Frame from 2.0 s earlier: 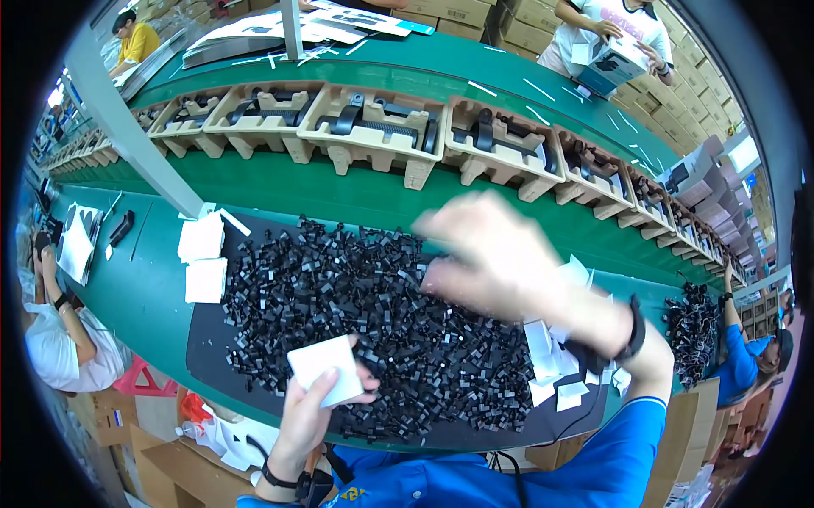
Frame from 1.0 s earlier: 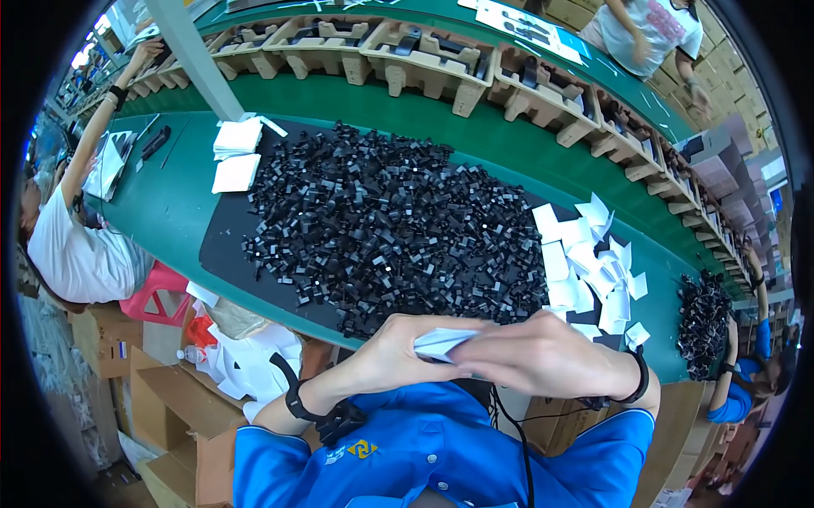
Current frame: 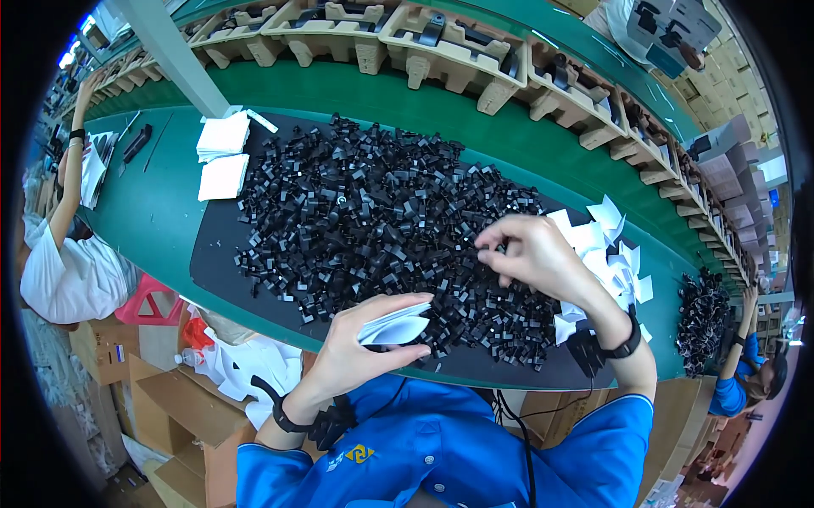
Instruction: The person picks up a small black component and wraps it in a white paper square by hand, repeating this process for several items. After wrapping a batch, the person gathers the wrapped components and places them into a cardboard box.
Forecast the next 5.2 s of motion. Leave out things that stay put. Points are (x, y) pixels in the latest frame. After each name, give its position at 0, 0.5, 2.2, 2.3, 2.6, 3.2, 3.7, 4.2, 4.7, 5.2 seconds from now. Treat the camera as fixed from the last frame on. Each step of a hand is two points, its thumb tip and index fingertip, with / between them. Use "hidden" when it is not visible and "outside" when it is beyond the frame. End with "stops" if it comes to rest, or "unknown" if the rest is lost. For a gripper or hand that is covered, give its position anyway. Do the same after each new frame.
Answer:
stack of white paper sleeves: (392, 321) (434, 341) (341, 332) (346, 329) (360, 322) (416, 350) (446, 338) (413, 341) (428, 309) (436, 340)
white paper sleeve: (397, 331) (439, 350) (344, 341) (349, 337) (362, 330) (419, 361) (445, 350) (462, 351) (469, 342) (460, 352)
small black component: (485, 248) (475, 346) hidden hidden hidden hidden hidden hidden hidden hidden
left hand: (422, 356)/(418, 292) (459, 373)/(463, 306) (390, 363)/(378, 301) (390, 360)/(379, 298) (401, 353)/(394, 291) (440, 370)/(451, 314) (456, 357)/(468, 280) (447, 360)/(426, 272) (455, 333)/(453, 276) (461, 347)/(456, 285)
right hand: (486, 255)/(484, 245) (505, 358)/(493, 340) (446, 224)/(443, 201) (444, 224)/(442, 202) (448, 213)/(450, 200) (472, 378)/(453, 355) (470, 362)/(462, 350) (473, 367)/(472, 335) (510, 341)/(488, 333) (482, 357)/(489, 343)

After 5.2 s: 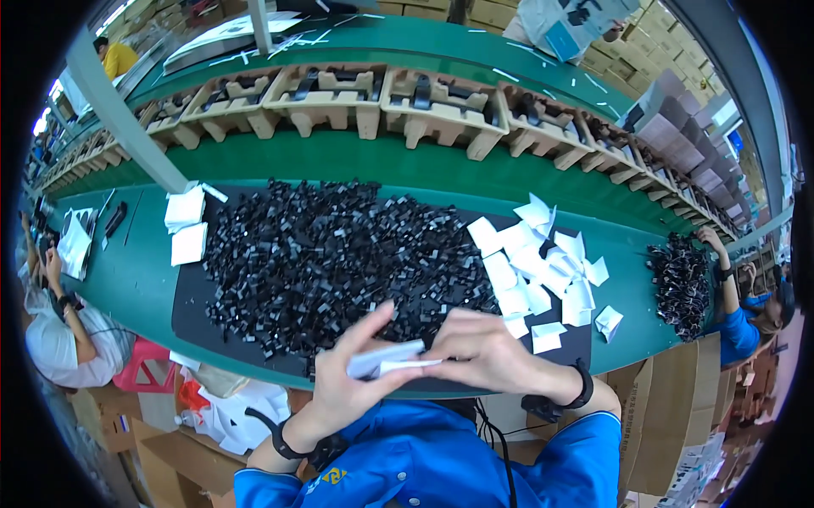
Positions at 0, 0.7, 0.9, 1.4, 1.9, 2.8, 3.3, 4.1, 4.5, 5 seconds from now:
stack of white paper sleeves: (382, 358) (292, 322) (278, 315) (343, 311) (391, 321) (350, 372) (342, 352) (391, 362) (342, 348) (365, 333)
white paper sleeve: (407, 367) (502, 108) hidden hidden hidden hidden hidden hidden hidden hidden
white paper sleeve: hidden hidden hidden hidden (394, 335) (354, 378) (347, 360) (393, 371) (390, 346) (408, 362)
left hand: (407, 362)/(392, 307) (298, 307)/(297, 282) (283, 301)/(283, 281) (343, 309)/(370, 298) (397, 343)/(415, 327) (369, 380)/(365, 349) (368, 370)/(365, 336) (410, 373)/(416, 316) (379, 357)/(338, 284) (386, 350)/(381, 305)
right hand: (429, 369)/(434, 356) (503, 100)/(510, 101) (496, 115)/(511, 108) (384, 329)/(349, 248) (409, 370)/(388, 340) (366, 283)/(370, 265) (394, 290)/(390, 289) (426, 374)/(419, 363) (405, 352)/(386, 322) (454, 357)/(420, 346)

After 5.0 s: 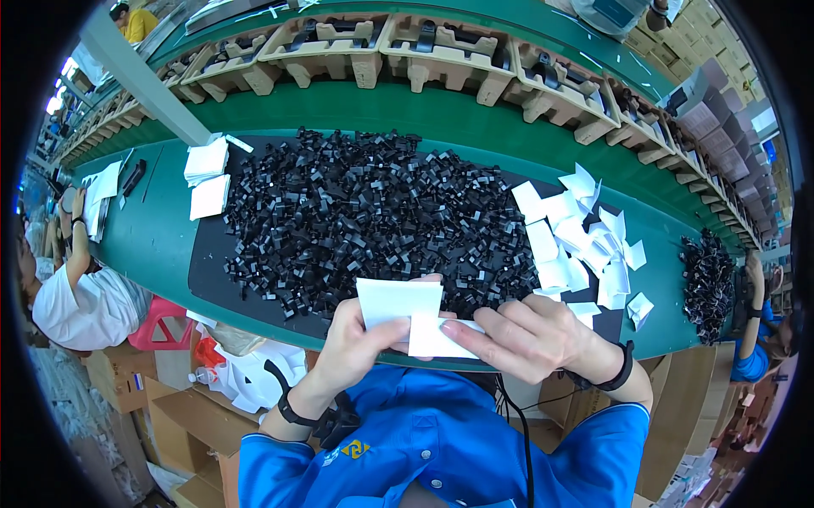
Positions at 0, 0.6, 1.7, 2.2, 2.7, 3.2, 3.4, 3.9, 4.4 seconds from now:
stack of white paper sleeves: (397, 301) (414, 356) (331, 267) (409, 272) (423, 307) (442, 279) (401, 286) (423, 280) (433, 342)
white paper sleeve: hidden hidden hidden hidden hidden hidden hidden (427, 291) (433, 350)
left hand: (419, 322)/(416, 270) (436, 353)/(438, 296) (343, 265)/(359, 251) (420, 295)/(442, 282) (441, 325)/(460, 315) (428, 313)/(437, 289) (434, 290)/(444, 247) (444, 309)/(456, 278) (445, 369)/(457, 336)
right hand: (491, 335)/(458, 321) (465, 347)/(465, 333) (424, 149)/(414, 80) (428, 311)/(416, 266) (437, 336)/(437, 294) (463, 316)/(459, 300) (441, 344)/(439, 317) (446, 312)/(427, 283) (457, 386)/(445, 368)

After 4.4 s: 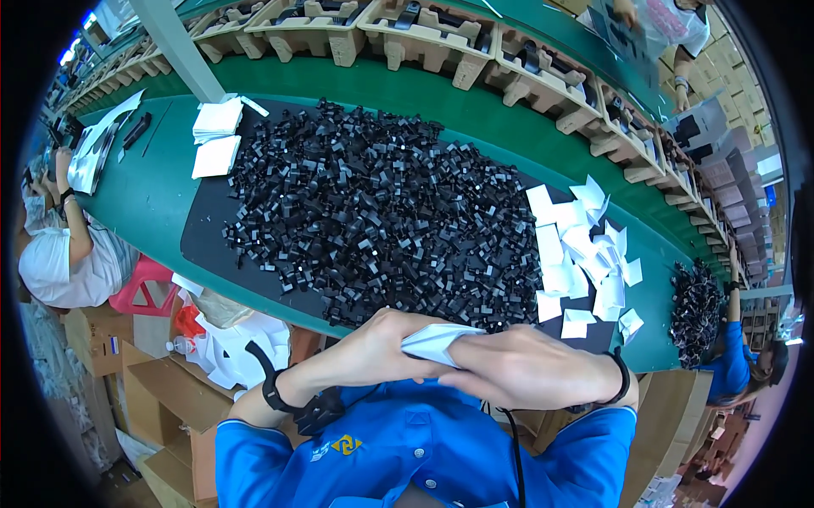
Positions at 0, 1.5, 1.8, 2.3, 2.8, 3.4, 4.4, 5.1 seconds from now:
stack of white paper sleeves: (438, 339) (358, 294) (364, 295) (357, 279) (352, 284) (420, 318) (405, 279) (417, 300)
white paper sleeve: (439, 348) (360, 304) (366, 304) (359, 287) (353, 293) (425, 328) (460, 315) (458, 319)
left hand: (447, 368)/(463, 336) (395, 317)/(393, 281) (402, 321)/(398, 280) (397, 307)/(395, 263) (391, 313)/(387, 269) (434, 340)/(454, 275) (446, 305)/(415, 223) (448, 314)/(437, 248)
right hand: (463, 388)/(451, 368) (454, 253)/(444, 238) (456, 248)/(451, 235) (442, 268)/(452, 251) (456, 257)/(459, 248) (475, 352)/(458, 325) (483, 322)/(470, 296) (479, 321)/(481, 311)

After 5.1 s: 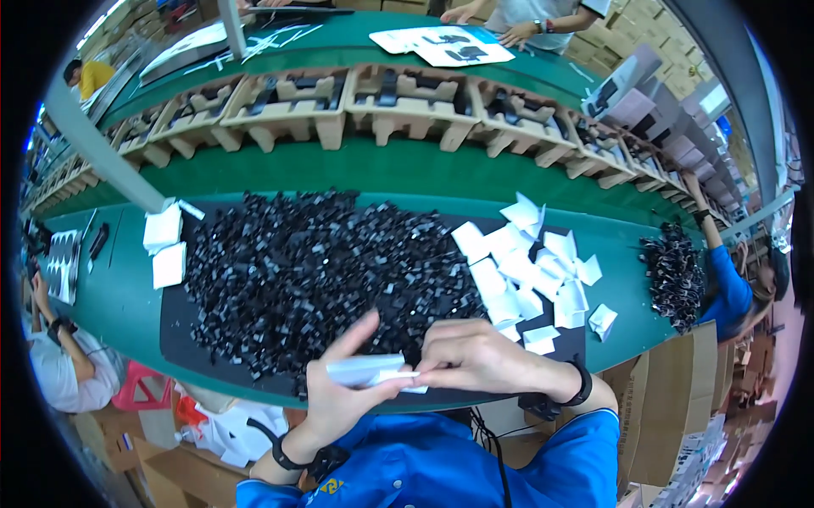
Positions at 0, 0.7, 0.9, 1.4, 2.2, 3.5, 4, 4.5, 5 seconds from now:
stack of white paper sleeves: (362, 370) (261, 324) (274, 329) (344, 329) (385, 345) (389, 397) (331, 377) (307, 363) (353, 362)
white paper sleeve: (403, 380) (469, 102) hidden hidden hidden hidden hidden hidden hidden
white paper sleeve: hidden hidden hidden hidden hidden (391, 402) (338, 383) (311, 369) (358, 367)
small black component: hidden hidden hidden hidden hidden hidden hidden (372, 294) (358, 367)
left hand: (395, 376)/(371, 318) (277, 317)/(281, 301) (283, 323)/(285, 302) (365, 336)/(377, 313) (366, 365)/(377, 336) (410, 409)/(412, 376) (360, 392)/(349, 352) (339, 378)/(329, 341) (383, 372)/(370, 326)
right hand: (421, 379)/(424, 369) (472, 98)/(479, 97) (476, 104)/(489, 98) (375, 363)/(328, 289) (424, 376)/(415, 356) (415, 412)/(409, 402) (370, 315)/(364, 295) (380, 302)/(368, 287) (368, 370)/(361, 350)

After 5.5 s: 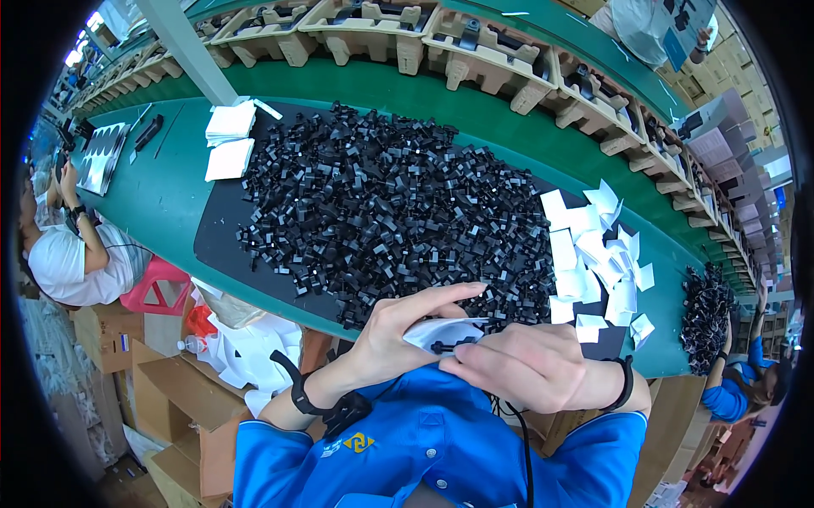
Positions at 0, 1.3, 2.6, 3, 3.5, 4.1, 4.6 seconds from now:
stack of white paper sleeves: (439, 330) (416, 309) (342, 240) (315, 245) (362, 253) (462, 280) (432, 325)
white paper sleeve: (443, 338) (474, 316) (521, 145) (569, 82) hidden hidden hidden
left hand: (465, 357)/(474, 286) (460, 335)/(421, 230) (395, 253)/(402, 234) (335, 234)/(335, 217) (366, 247)/(386, 232) (466, 302)/(483, 284) (449, 350)/(453, 316)
right hand: (453, 359)/(465, 347) (482, 327)/(482, 285) (543, 147)/(551, 152) (577, 84)/(584, 82) (520, 138)/(522, 90) (478, 320)/(483, 290) (483, 339)/(466, 326)

